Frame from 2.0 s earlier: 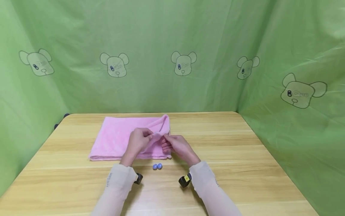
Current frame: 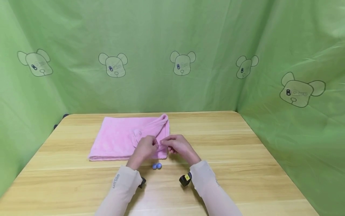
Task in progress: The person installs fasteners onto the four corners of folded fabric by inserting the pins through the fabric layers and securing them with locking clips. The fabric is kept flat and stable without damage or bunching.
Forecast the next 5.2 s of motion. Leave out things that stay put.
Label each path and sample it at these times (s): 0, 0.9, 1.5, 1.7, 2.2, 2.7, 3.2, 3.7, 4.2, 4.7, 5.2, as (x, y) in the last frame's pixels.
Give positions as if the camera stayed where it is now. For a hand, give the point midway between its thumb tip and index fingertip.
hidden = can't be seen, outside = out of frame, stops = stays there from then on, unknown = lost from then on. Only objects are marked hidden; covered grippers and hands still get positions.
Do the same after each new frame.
small clear fastener pin: hidden hidden hidden (184, 147) (181, 145) (179, 144) (176, 142) (167, 143) hidden hidden hidden
right hand: (170, 142) (171, 142) (182, 138) (189, 139) (195, 146) (190, 142) (185, 140) (174, 145) stops

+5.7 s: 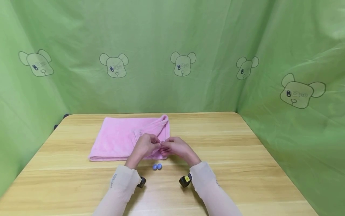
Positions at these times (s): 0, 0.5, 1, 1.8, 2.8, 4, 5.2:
round blue locking clip: (155, 167) (155, 167) (155, 167) (155, 167) (155, 166) (154, 144) (157, 141)
left hand: (170, 145) (169, 145) (170, 145) (166, 158) (165, 164) (164, 147) (166, 141)

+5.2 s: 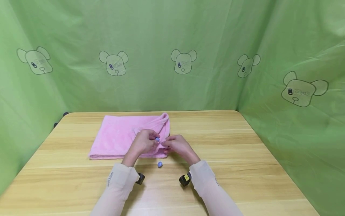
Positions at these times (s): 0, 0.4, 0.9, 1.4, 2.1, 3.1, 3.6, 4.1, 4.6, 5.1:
left hand: (167, 140) (167, 140) (169, 140) (170, 140) (169, 141) (169, 146) (167, 144) unknown

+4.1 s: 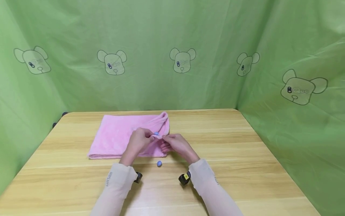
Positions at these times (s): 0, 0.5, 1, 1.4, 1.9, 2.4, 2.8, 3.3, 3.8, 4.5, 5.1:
right hand: (170, 139) (170, 140) (171, 141) (171, 140) (171, 140) (172, 140) (172, 140) (169, 143) (170, 142) (179, 138) (193, 145)

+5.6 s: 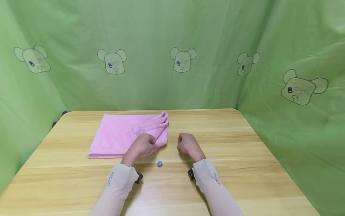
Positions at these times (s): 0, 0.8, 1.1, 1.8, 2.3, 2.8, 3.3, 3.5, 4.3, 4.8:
small clear fastener pin: (178, 143) (174, 145) (171, 145) hidden hidden hidden hidden hidden hidden hidden
right hand: (188, 145) (183, 142) (180, 142) (171, 146) (170, 146) (170, 147) stops

